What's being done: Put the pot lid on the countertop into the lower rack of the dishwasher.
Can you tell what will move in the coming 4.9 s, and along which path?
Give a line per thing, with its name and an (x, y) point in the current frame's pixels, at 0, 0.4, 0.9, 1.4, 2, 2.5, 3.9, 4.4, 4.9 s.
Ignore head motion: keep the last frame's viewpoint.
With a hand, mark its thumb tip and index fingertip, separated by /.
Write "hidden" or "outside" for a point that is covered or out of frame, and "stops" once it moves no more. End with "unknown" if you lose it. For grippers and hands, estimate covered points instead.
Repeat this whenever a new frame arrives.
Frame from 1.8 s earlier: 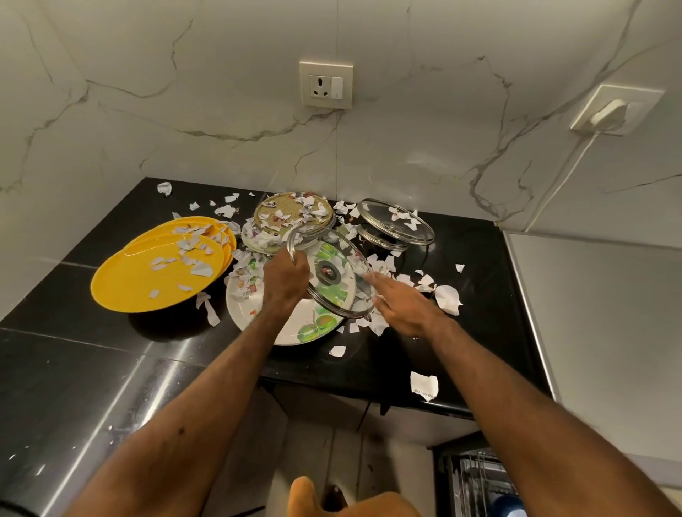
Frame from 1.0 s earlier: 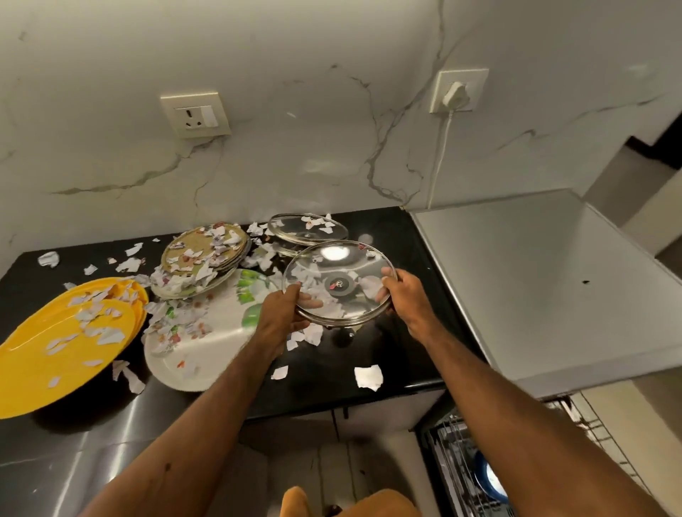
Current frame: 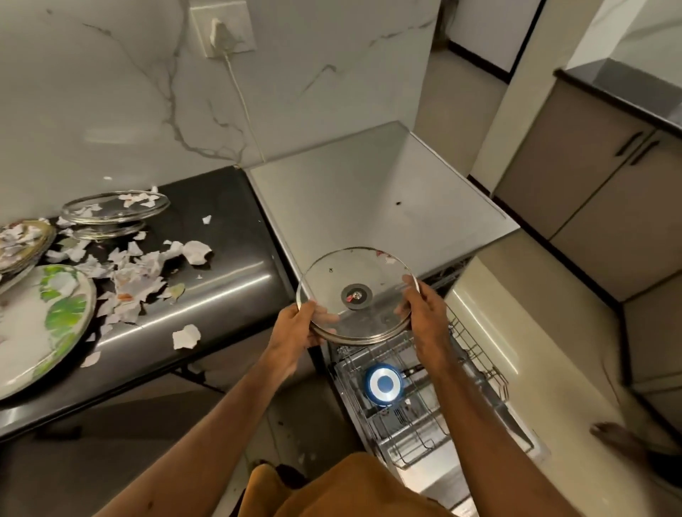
large glass pot lid: (357, 295) (419, 330) (434, 353) (405, 344) (377, 328) (370, 331) (366, 322) hidden hidden
left hand: (318, 304)/(328, 315) (382, 330)/(386, 342) (401, 362)/(392, 351) (397, 374)/(405, 353) (370, 342)/(371, 338) (365, 340)/(362, 337) (386, 286)/(389, 245) (209, 304)/(196, 265) (90, 324)/(78, 301)
right hand: (409, 291)/(404, 282) (474, 336)/(471, 321) (479, 357)/(475, 346) (432, 339)/(427, 341) (392, 337)/(393, 333) (396, 343)/(396, 339) (386, 277)/(397, 250) (221, 304)/(218, 267) (157, 320)/(145, 273)

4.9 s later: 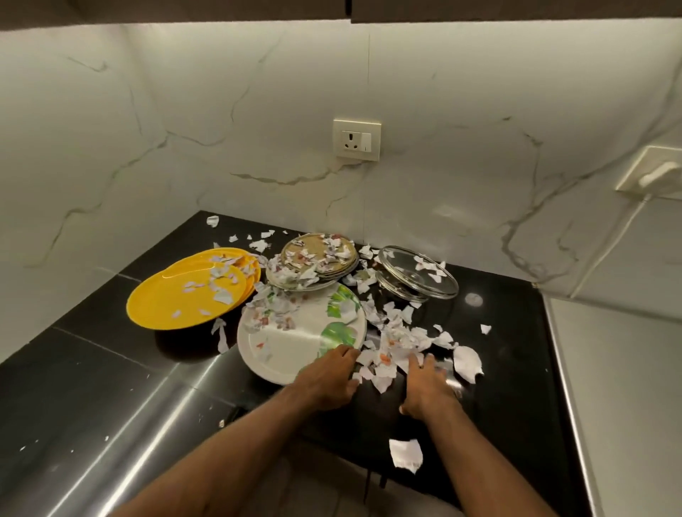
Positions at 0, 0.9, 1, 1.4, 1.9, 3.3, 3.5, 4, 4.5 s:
large glass pot lid: (418, 271) (415, 276) (415, 277) (416, 283) (397, 294) (381, 354) (382, 357) (376, 361) (375, 364)
left hand: (361, 378)/(360, 344) (402, 263)/(396, 275) (403, 270)/(397, 276) (398, 278)/(390, 275) (363, 286)/(365, 286) (345, 329)/(349, 325) (347, 331)/(351, 329) (340, 334)/(343, 334) (339, 336)/(343, 334)
right hand: (402, 408)/(413, 350) (405, 411)/(418, 354) (405, 412)/(417, 354) (404, 409)/(417, 353) (406, 399)/(428, 360) (420, 376)/(411, 340) (420, 372)/(413, 361) (415, 371)/(415, 345) (412, 377)/(411, 368)

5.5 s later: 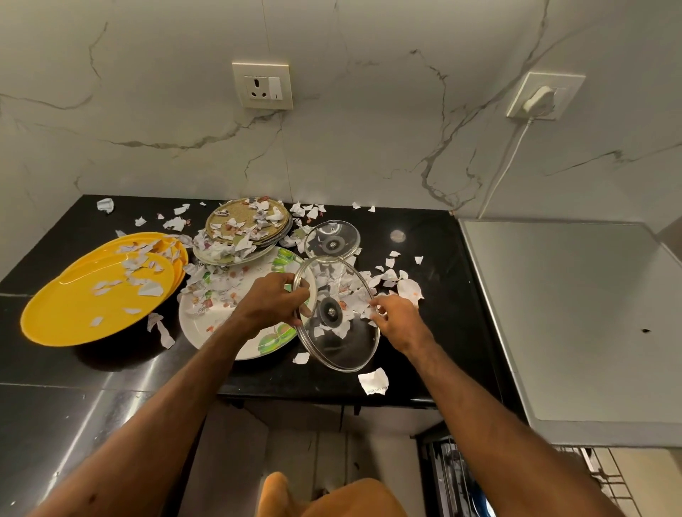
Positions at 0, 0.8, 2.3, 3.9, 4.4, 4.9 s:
large glass pot lid: (335, 313) (345, 314) outside (585, 440) (599, 442) (658, 457)
left hand: (302, 292)/(307, 293) (308, 295)/(314, 297) outside unknown
right hand: (372, 311)/(370, 304) (397, 296)/(393, 318) outside (582, 447)/(592, 444) (591, 457)/(599, 449) (628, 498)/(671, 479)

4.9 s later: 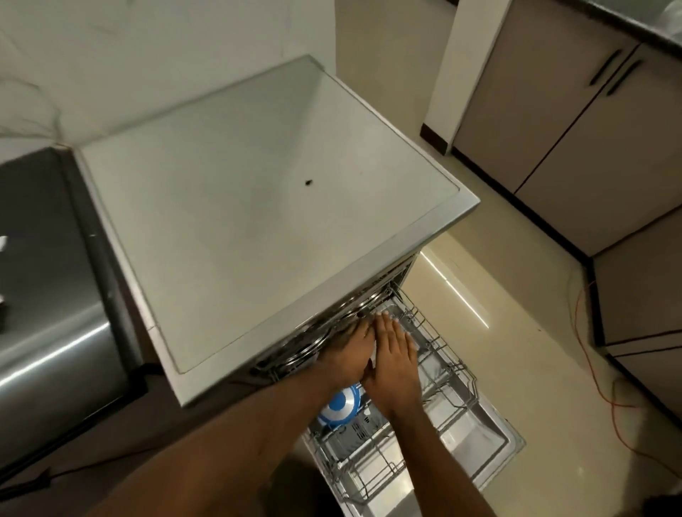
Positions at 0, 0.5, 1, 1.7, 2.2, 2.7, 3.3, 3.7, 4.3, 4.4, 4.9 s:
small glass pot lid: hidden outside outside outside outside outside outside (7, 295) (327, 350) (360, 367) (372, 379)
left hand: (374, 360)/(375, 312) (313, 323)/(314, 265) (21, 377)/outside outside outside outside outside outside (291, 388)/(298, 397) (325, 398)/(327, 407) (347, 408)/(355, 392)
right hand: (355, 360)/(381, 316) (297, 332)/(317, 273) outside outside outside outside outside outside/(17, 287) (367, 365)/(362, 360) (398, 378)/(392, 375) (385, 388)/(389, 384)

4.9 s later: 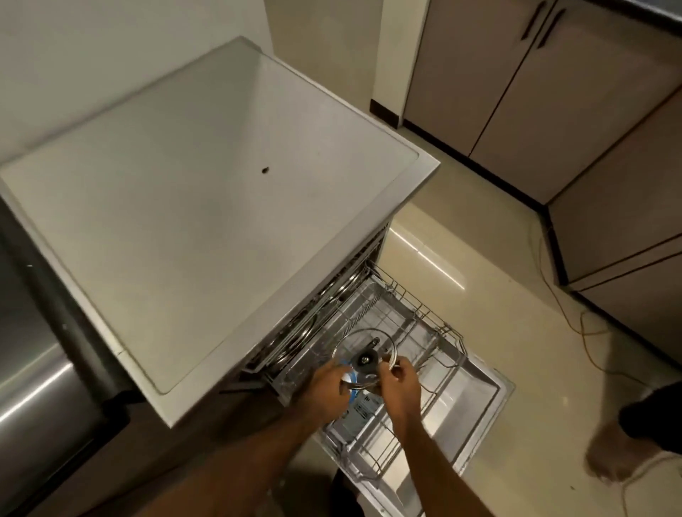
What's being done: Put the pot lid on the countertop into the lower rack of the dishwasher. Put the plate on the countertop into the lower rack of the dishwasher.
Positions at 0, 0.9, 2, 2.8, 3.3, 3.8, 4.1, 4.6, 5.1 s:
small glass pot lid: (365, 357) (375, 341) (360, 346) (364, 333) stops
left hand: (346, 390)/(351, 374) (359, 359)/(364, 351) (336, 369)/(338, 356) (346, 379)/(370, 332) (255, 386)/(268, 336) outside outside outside outside
right hand: (380, 363)/(383, 359) (380, 347)/(385, 351) (347, 375)/(346, 368) (339, 364)/(371, 312) (240, 354)/(260, 286) outside outside outside outside

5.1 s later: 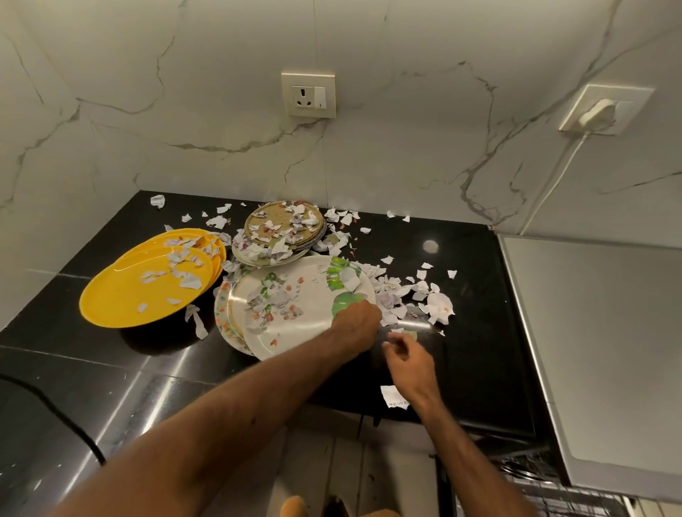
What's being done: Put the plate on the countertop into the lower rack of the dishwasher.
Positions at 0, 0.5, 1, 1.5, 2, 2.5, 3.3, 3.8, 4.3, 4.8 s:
white plate with green leaf print: (304, 308) (348, 313) (397, 327) (407, 336) (390, 338) (407, 329) (446, 302) (401, 252) (393, 260) (394, 258)
left hand: (370, 327)/(366, 318) (421, 325)/(413, 318) (404, 339)/(421, 315) (383, 274)/(375, 250) (425, 306)/(427, 280) (358, 264)/(346, 252) (394, 241)/(416, 277) (358, 227)/(371, 248) (362, 245)/(370, 253) (356, 237)/(366, 241)
right hand: (386, 344)/(390, 335) (396, 334)/(387, 334) (460, 355)/(448, 350) (479, 357)/(464, 353) (459, 350)/(445, 351) (487, 349)/(472, 350) (407, 258)/(423, 230) (381, 328)/(382, 295) (416, 301)/(426, 286) (365, 300)/(368, 272)

